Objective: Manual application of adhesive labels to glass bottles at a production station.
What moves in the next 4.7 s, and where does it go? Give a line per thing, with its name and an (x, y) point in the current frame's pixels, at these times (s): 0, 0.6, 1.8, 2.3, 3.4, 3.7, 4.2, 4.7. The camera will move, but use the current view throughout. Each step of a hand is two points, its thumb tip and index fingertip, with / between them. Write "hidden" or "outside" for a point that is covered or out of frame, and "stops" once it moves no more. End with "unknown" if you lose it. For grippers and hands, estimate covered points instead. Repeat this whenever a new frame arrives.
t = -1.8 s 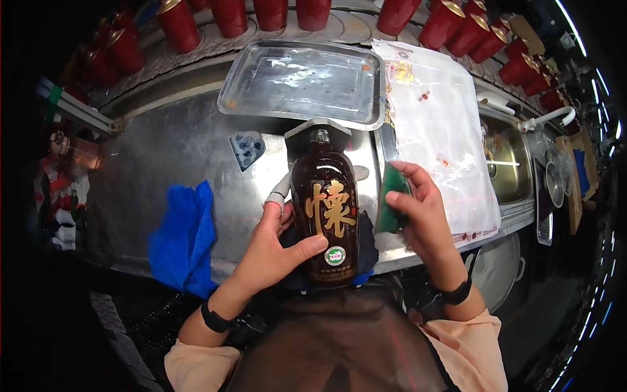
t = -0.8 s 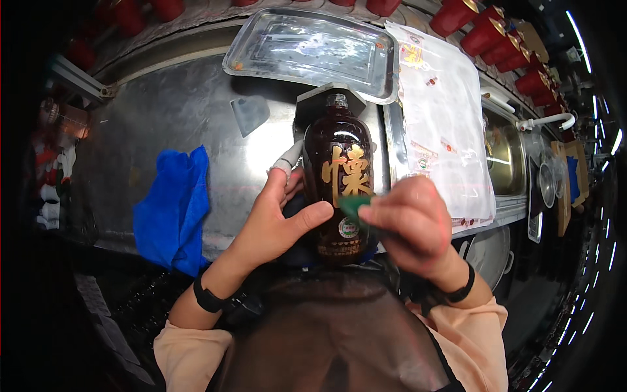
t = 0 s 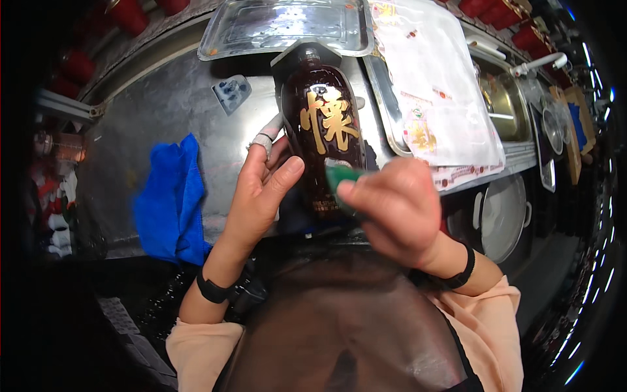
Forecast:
green squeegee: (343, 181) (329, 237) (383, 136) (367, 111) (368, 163) (368, 180) (373, 120) (389, 137)
left hand: (299, 159)/(285, 117) (297, 187)/(283, 136) (316, 138)/(285, 99) (317, 141)/(282, 99) (276, 144)/(256, 108) (310, 142)/(277, 101) (311, 141)/(279, 94) (348, 162)/(341, 131)
right hand: (366, 200)/(352, 188) (334, 255)/(334, 252) (375, 120)/(381, 112) (362, 94)/(363, 87) (325, 195)/(313, 188) (362, 174)/(361, 157) (366, 117)/(375, 114) (387, 127)/(387, 108)

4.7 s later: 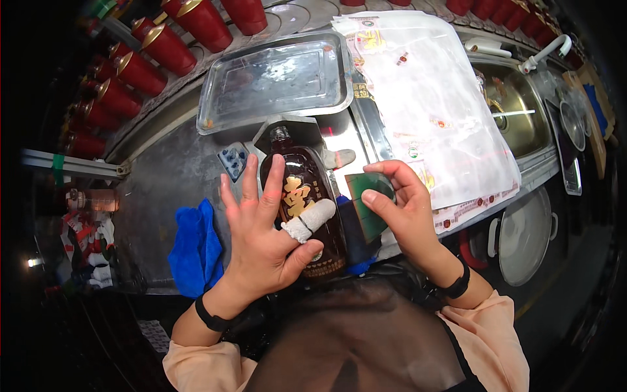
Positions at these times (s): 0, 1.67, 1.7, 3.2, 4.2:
green squeegee: (369, 201) (319, 275) (320, 270) (430, 117) (500, 139)
left hand: (322, 239)/(320, 203) (290, 248)/(277, 207) (293, 252)/(275, 208) (259, 228)/(235, 187) (254, 232)/(233, 195)
right hand: (365, 193)/(368, 169) (338, 302)/(317, 299) (338, 298)/(318, 294) (420, 88)/(406, 72) (483, 113)/(490, 123)

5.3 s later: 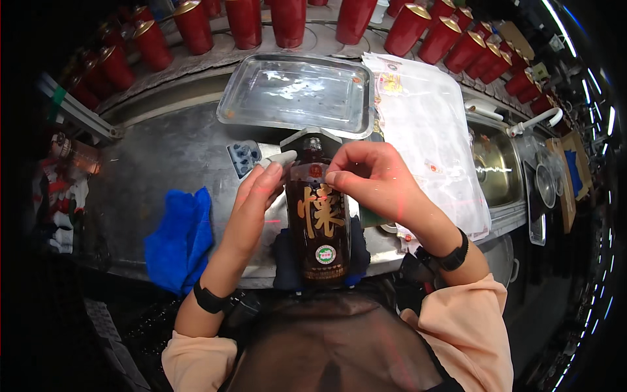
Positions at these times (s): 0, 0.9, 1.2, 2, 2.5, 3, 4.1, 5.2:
left hand: (274, 166)/(294, 153) (300, 172)/(301, 155) (288, 170)/(298, 157) (300, 176)/(302, 157) (298, 180)/(298, 158) (293, 181)/(295, 159) (302, 176)/(306, 157) (302, 179)/(304, 156)
right hand: (332, 179)/(335, 180) (329, 172)/(341, 168) (336, 171)/(340, 169) (338, 176)/(339, 168) (344, 171)/(337, 166) (335, 175)/(335, 169) (334, 179)/(339, 167) (381, 150)/(367, 160)

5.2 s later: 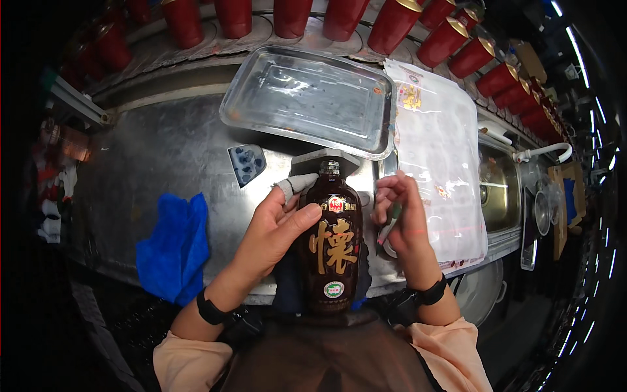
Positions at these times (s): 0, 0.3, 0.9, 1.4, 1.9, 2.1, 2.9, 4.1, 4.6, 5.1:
green squeegee: hidden (389, 199) (362, 191) (340, 213) (383, 218) (383, 214) (377, 219) (373, 224) (384, 220) (382, 213)
left hand: (318, 208)/(318, 177) (324, 214)/(318, 178) (328, 212)/(322, 179) (316, 204)/(321, 177) (323, 201)/(323, 179) (323, 200)/(325, 178) (323, 244)/(317, 216) (308, 251)/(299, 212) (314, 247)/(310, 206) (318, 245)/(313, 209)
right hand: (399, 175)/(383, 184) (387, 192)/(396, 168) (363, 180)/(360, 160) (366, 221)/(351, 212) (385, 202)/(393, 191) (381, 198)/(390, 186) (374, 199)/(382, 189) (373, 204)/(379, 196) (386, 200)/(393, 190) (381, 194)/(387, 183)

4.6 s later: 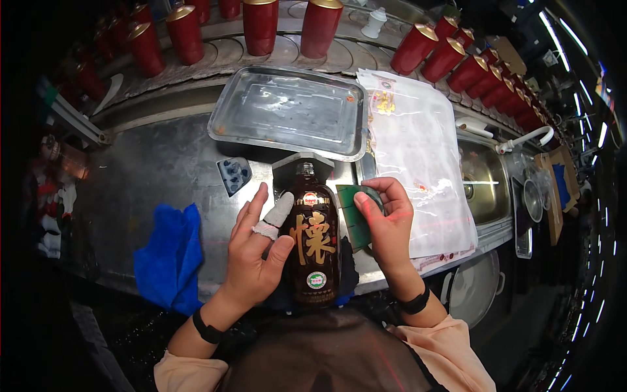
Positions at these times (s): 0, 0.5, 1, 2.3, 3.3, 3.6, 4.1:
dark glass bottle with gold character: (312, 235) (311, 234) (307, 240) (312, 268) outside outside outside
green squeegee: (359, 213) (357, 206) (344, 197) hidden hidden hidden outside
small red and gold logo label: (311, 199) (310, 199) (305, 200) (306, 236) outside hidden outside
left hand: (292, 239)/(287, 203) (295, 236)/(289, 205) (293, 238)/(283, 218) (294, 207)/(293, 198) unknown
right hand: (358, 193)/(364, 183) (353, 189)/(359, 178) (340, 178)/(341, 168) (333, 302)/(354, 251) (336, 296)/(312, 235) (290, 347)/(239, 305) outside

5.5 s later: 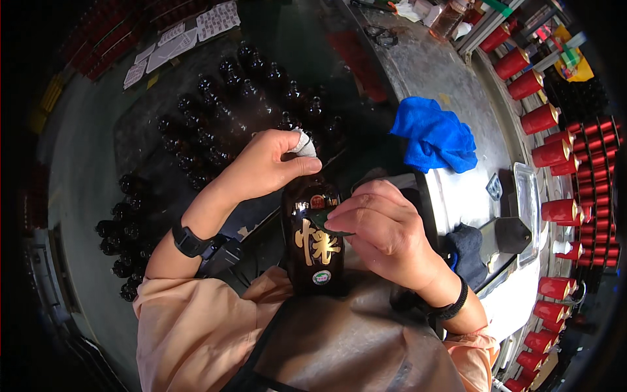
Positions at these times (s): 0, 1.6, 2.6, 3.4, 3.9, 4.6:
dark glass bottle with gold character: (313, 230) (269, 228) (156, 148) stops
green squeegee: (325, 220) (405, 212) (407, 204) (397, 192) (396, 199) hidden
small red and gold logo label: (317, 202) (261, 218) hidden hidden hidden hidden
plain dark glass bottle: hidden (135, 186) (135, 186) (135, 186) (128, 172) (283, 173)
left hand: (317, 165)/(312, 165) (243, 180)/(236, 177) (146, 143)/(143, 147) (129, 181)/(123, 182) (117, 170)/(115, 177) (259, 116)/(236, 93)
right hand: (355, 233)/(338, 223) (404, 207)/(417, 192) (408, 197)/(418, 187) (398, 186)/(404, 178) (401, 183)/(404, 172) (350, 175)/(353, 130)

